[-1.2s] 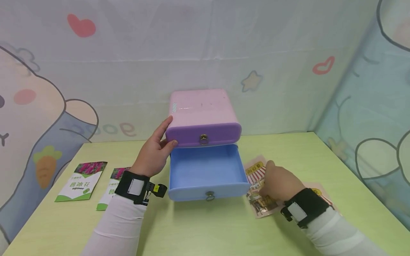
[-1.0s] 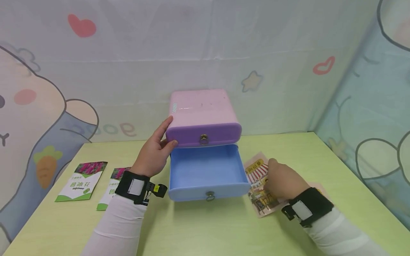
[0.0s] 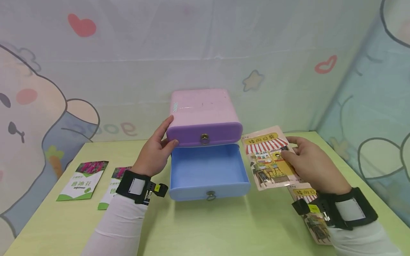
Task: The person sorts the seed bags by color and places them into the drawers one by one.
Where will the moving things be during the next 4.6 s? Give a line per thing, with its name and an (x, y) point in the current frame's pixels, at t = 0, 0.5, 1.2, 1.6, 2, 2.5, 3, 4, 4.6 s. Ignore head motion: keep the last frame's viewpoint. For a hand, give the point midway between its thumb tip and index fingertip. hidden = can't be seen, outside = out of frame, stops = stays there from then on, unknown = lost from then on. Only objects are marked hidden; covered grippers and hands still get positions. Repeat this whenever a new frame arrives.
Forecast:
pink seed packet with striped awning picture: (272, 159) (269, 163) (244, 178) (236, 182) (227, 178) (220, 170) (213, 168) (210, 165) (210, 164)
right hand: (281, 143) (278, 142) (254, 154) (246, 157) (240, 157) (233, 154) (225, 155) (220, 154) (219, 154)

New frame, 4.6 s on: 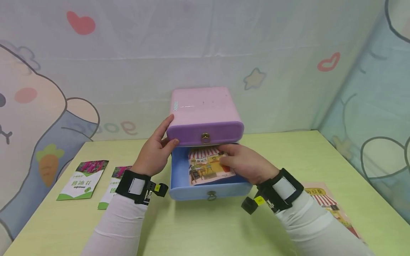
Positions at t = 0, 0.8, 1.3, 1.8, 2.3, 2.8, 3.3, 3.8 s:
right hand: (220, 153) (219, 150) (220, 151) (221, 151) (222, 152) (227, 151) (250, 150) (273, 157)

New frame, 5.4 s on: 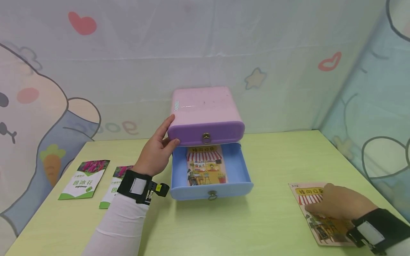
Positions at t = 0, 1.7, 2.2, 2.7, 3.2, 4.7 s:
pink seed packet with striped awning picture: (320, 214) hidden hidden hidden (301, 188) (272, 173)

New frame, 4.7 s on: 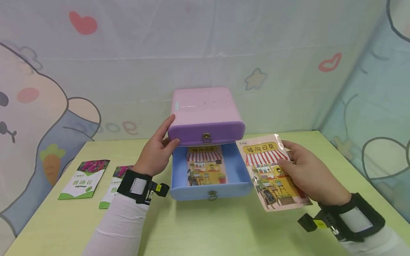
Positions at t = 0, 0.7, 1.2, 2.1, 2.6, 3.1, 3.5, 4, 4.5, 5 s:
pink seed packet with striped awning picture: (273, 173) (254, 176) (239, 179) (232, 179) (230, 180) (225, 173) (221, 170) (218, 168) (216, 166) (214, 164)
right hand: (277, 146) (259, 148) (244, 151) (238, 153) (237, 154) (234, 154) (233, 154) (229, 155) (228, 153) (227, 152)

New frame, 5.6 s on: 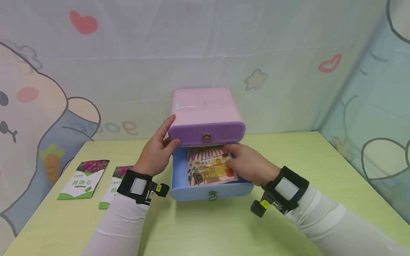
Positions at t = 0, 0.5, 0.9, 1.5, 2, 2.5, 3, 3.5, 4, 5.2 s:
right hand: (225, 153) (225, 155) (224, 156) (223, 152) (224, 152) (224, 153) (225, 154) (225, 169) (218, 201) (214, 192)

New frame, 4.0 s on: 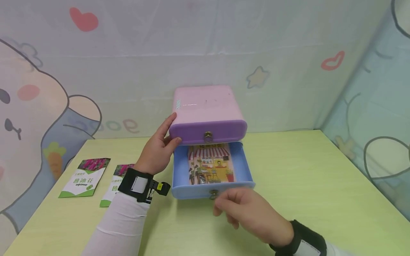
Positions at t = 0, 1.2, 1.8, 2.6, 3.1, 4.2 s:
blue plastic drawer: (213, 173) (213, 172) (213, 172) (213, 171) (212, 171) (210, 161)
right hand: (220, 200) (215, 191) (216, 191) (215, 192) (214, 191) (212, 176)

